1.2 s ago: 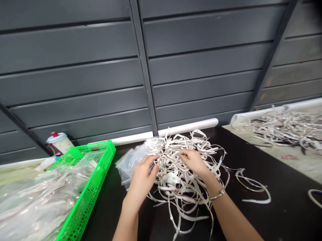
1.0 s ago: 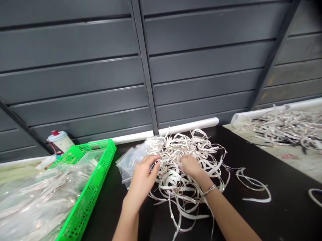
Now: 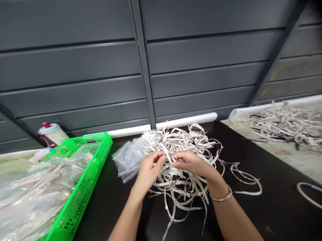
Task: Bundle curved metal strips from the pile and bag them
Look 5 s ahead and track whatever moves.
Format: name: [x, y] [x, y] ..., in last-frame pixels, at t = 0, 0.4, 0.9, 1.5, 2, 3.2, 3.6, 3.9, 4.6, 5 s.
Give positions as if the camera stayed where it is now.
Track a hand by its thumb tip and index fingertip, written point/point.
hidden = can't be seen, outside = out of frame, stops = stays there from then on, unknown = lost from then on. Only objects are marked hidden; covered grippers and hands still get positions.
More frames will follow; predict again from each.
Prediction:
bundle of curved white and metallic strips: [159, 159] [157, 156] [157, 157] [157, 157] [156, 149] [165, 155] [141, 145] [145, 150] [161, 147] [168, 150]
left hand: [165, 157]/[166, 156] [156, 149]/[158, 152] [154, 150]/[158, 151] [158, 155]/[156, 149] [164, 156]/[164, 152] [152, 148]/[155, 150] [142, 148]/[148, 151] [145, 147]/[153, 149] [164, 155]/[168, 157] [169, 158]/[175, 169]
right hand: [172, 163]/[184, 165] [174, 154]/[181, 163] [164, 165]/[171, 173] [160, 170]/[166, 178] [161, 167]/[158, 171] [176, 147]/[173, 149] [186, 149]/[184, 151] [189, 152]/[186, 152] [175, 151]/[177, 154] [173, 151]/[173, 155]

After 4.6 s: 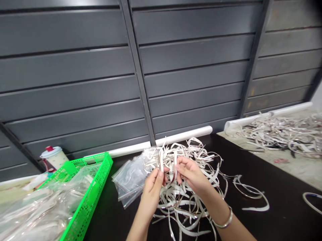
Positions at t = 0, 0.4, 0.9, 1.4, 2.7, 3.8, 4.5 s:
bundle of curved white and metallic strips: [162, 163] [168, 165] [154, 161] [156, 160] [143, 162] [150, 161] [154, 161]
left hand: [164, 171]/[169, 173] [170, 174]/[176, 184] [154, 168]/[161, 172] [155, 168]/[163, 171] [143, 167]/[152, 165] [156, 171]/[158, 167] [160, 171]/[161, 169]
right hand: [174, 166]/[177, 169] [172, 166]/[173, 170] [176, 166]/[172, 166] [174, 168]/[173, 171] [179, 168]/[173, 168] [189, 153]/[188, 150] [185, 163]/[185, 165]

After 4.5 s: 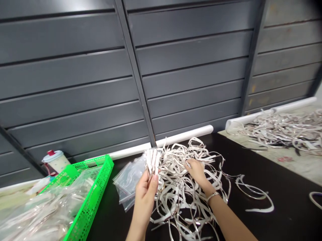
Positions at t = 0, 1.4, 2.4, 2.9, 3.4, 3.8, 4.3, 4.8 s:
bundle of curved white and metallic strips: [152, 163] [152, 163] [146, 163] [148, 163] [144, 162] [145, 166] [150, 169] [138, 163]
left hand: [158, 174]/[160, 172] [158, 175]/[159, 172] [150, 173]/[153, 181] [152, 173]/[155, 178] [148, 171]/[152, 168] [145, 168]/[152, 165] [148, 170]/[156, 168] [145, 170]/[147, 167]

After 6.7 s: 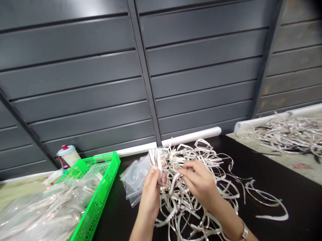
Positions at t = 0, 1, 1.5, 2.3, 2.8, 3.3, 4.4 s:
bundle of curved white and metallic strips: [157, 164] [159, 161] [174, 165] [187, 170] [187, 174] [187, 175] [191, 169]
left hand: [159, 167]/[165, 165] [164, 168]/[169, 167] [178, 180]/[182, 182] [185, 185]/[184, 200] [185, 186]/[190, 200] [191, 194]/[196, 201] [189, 196]/[187, 183]
right hand: [187, 171]/[176, 172] [183, 166]/[180, 164] [176, 178]/[184, 179] [179, 177]/[171, 173] [178, 173]/[171, 172] [178, 175]/[168, 174] [183, 172]/[170, 176]

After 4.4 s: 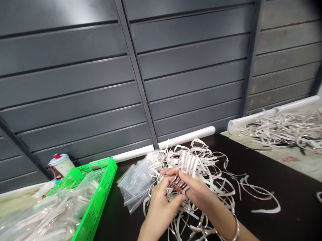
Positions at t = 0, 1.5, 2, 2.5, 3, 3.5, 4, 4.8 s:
bundle of curved white and metallic strips: [185, 170] [216, 155] [197, 154] [192, 158] [191, 159] [180, 169] [181, 171] [192, 163]
clear zip bag: hidden [138, 180] [157, 164] [157, 167] [162, 174] [170, 191] [173, 197] [172, 190]
left hand: [185, 197]/[182, 184] [134, 169]/[134, 176] [142, 165]/[146, 162] [141, 167]/[143, 163] [126, 167]/[125, 166] [171, 179]/[164, 191] [173, 184]/[167, 197] [161, 184]/[157, 195]
right hand: [177, 174]/[165, 179] [199, 159]/[195, 164] [182, 156]/[179, 157] [182, 164]/[180, 170] [178, 170]/[180, 173] [165, 196]/[170, 191] [169, 206]/[175, 197] [177, 180]/[183, 183]

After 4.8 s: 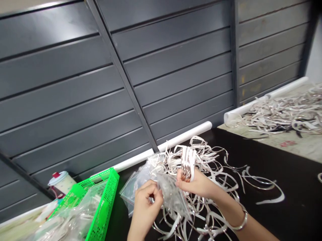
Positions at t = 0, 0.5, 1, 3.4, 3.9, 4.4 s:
bundle of curved white and metallic strips: [188, 165] [181, 172] [205, 187] [187, 203] [173, 197] [163, 196]
clear zip bag: [171, 195] [166, 192] [165, 195] [191, 205] [176, 199] [160, 189]
left hand: [160, 190]/[157, 203] [159, 186]/[163, 183] [157, 182]/[160, 180] [188, 213]/[188, 191] [166, 197]/[172, 190] [147, 181]/[147, 179]
right hand: [175, 185]/[182, 187] [174, 188]/[179, 193] [178, 202]/[181, 197] unknown

